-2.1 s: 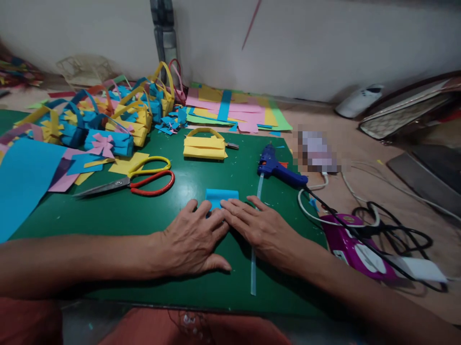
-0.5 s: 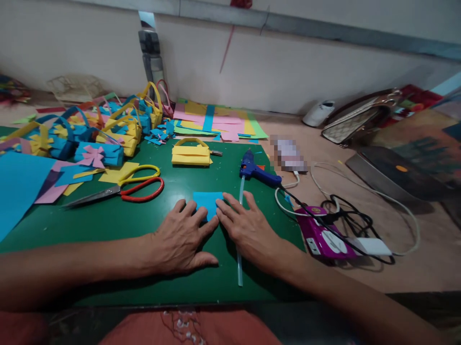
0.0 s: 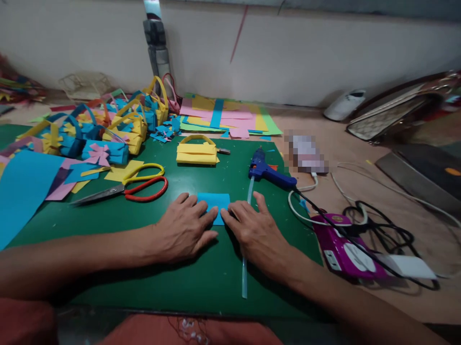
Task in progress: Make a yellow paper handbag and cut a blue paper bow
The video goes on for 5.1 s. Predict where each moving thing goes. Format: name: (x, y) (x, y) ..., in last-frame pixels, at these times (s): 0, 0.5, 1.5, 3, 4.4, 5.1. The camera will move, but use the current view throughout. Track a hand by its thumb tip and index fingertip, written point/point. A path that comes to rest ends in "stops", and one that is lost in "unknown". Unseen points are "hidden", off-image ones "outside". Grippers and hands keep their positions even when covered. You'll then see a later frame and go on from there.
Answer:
left hand: (217, 235)/(216, 214) (210, 213)/(211, 201) (210, 215)/(200, 202) (213, 215)/(211, 202) (210, 220)/(202, 203) (196, 203)/(192, 198)
right hand: (232, 221)/(222, 216) (228, 211)/(220, 204) (232, 206)/(223, 195) (225, 203)/(219, 198) (236, 205)/(232, 203) (237, 202)/(231, 200)

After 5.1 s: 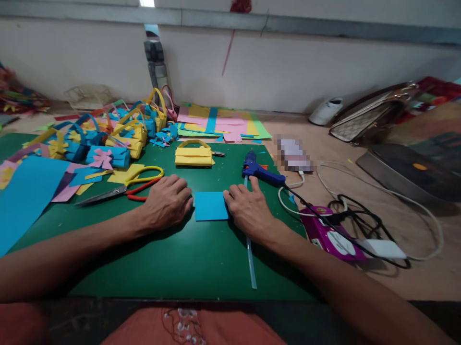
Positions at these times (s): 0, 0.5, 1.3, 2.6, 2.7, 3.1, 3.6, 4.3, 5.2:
folded blue paper piece: (211, 206) (213, 206) (224, 176) (222, 182) (222, 180) (224, 181) (228, 180) (223, 195) (218, 204)
left hand: (194, 200)/(190, 197) (207, 226)/(209, 205) (215, 173)/(217, 181) (213, 181)/(210, 190) (214, 181)/(205, 190) (218, 188)/(208, 197) (215, 181)/(210, 194) (216, 187)/(206, 200) (217, 193)/(205, 201)
right hand: (232, 199)/(226, 198) (231, 219)/(231, 219) (233, 193)/(242, 163) (229, 196)/(237, 208) (232, 192)/(237, 204) (241, 180)/(242, 190) (229, 191)/(232, 197) (229, 195)/(229, 206) (231, 199)/(228, 192)

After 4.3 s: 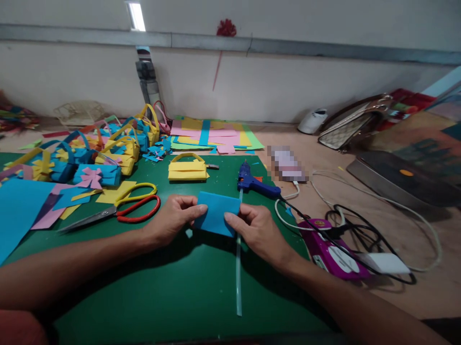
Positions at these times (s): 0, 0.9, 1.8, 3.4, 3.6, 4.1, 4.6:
folded blue paper piece: (218, 214) (213, 223) (214, 225) (228, 198) (226, 200) (224, 196) (184, 231)
left hand: (209, 206)/(200, 219) (211, 212)/(198, 221) (215, 217)/(209, 229) (231, 191)/(222, 204) (229, 192)/(221, 204) (225, 189)/(223, 196) (185, 224)/(177, 229)
right hand: (224, 214)/(224, 225) (225, 217)/(222, 209) (231, 211)/(225, 204) (286, 160)/(286, 153) unknown

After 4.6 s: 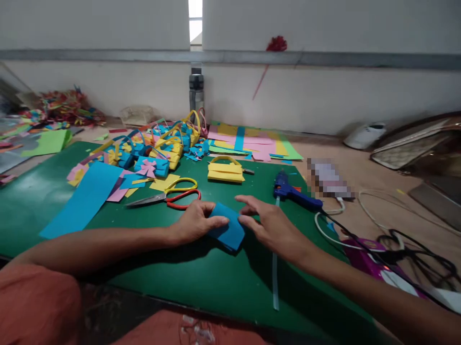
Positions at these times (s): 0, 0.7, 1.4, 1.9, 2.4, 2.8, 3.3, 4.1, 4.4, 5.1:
folded blue paper piece: (228, 227) (220, 221) (231, 222) (225, 232) (227, 233) (228, 233) (228, 232) (235, 232) (236, 230) (233, 227)
yellow and black craft knife: (248, 172) (248, 172) (248, 172) (248, 172) (248, 172) (248, 172) (248, 172) (248, 172) (259, 165) (299, 141)
left hand: (232, 221)/(222, 224) (214, 198)/(212, 218) (216, 215)/(213, 222) (219, 214)/(211, 223) (216, 212)/(215, 225) (217, 214)/(215, 227) (217, 223)/(215, 230) (222, 236)/(226, 239) (222, 235)/(225, 238) (221, 234)/(222, 237)
right hand: (243, 215)/(233, 199) (229, 204)/(226, 197) (238, 204)/(230, 209) (232, 219)/(236, 229) (234, 222)/(237, 232) (235, 222)/(237, 232) (237, 225)/(236, 231) (254, 189)/(253, 186) (245, 173)/(245, 167) (312, 156)/(300, 150)

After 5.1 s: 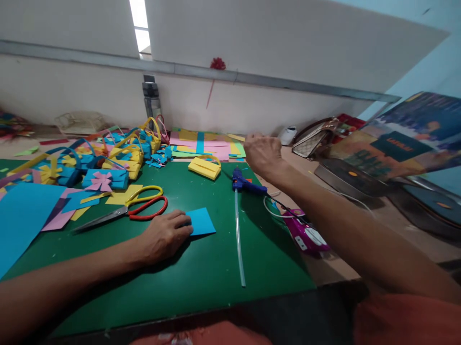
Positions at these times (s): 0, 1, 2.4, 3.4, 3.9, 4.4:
folded blue paper piece: (200, 222) (191, 233) stops
yellow and black craft knife: (241, 140) (231, 223) (237, 222) (243, 235) stops
left hand: (189, 231)/(191, 234) (189, 248)/(192, 219) (182, 237)/(193, 225) (187, 243)/(194, 223) (188, 243)/(194, 223) (189, 251)/(196, 223)
right hand: (251, 150)/(243, 147) (249, 227)/(245, 229) (248, 227)/(248, 232) (263, 239)/(258, 236) (257, 242)/(254, 237) (255, 235)/(252, 236)

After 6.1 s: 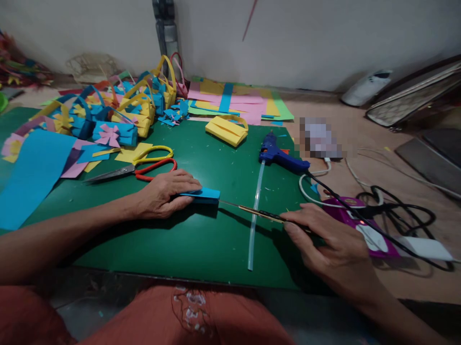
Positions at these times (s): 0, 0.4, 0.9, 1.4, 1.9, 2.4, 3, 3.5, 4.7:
yellow and black craft knife: (259, 213) (260, 216) (250, 209) (243, 211) (241, 215) (242, 217) (237, 216) (233, 219) (202, 220)
left hand: (192, 198)/(205, 193) (193, 198)/(196, 205) (205, 178)/(211, 171) (200, 199)/(204, 201) (205, 192)/(205, 200) (206, 192)/(207, 197) stops
right hand: (289, 219)/(278, 221) (282, 217)/(277, 226) (272, 211)/(267, 213) (268, 216)/(257, 213) (263, 219)/(251, 214) (265, 226)/(251, 218) (266, 228)/(247, 221) (258, 228)/(240, 221) (231, 226)/(218, 225)

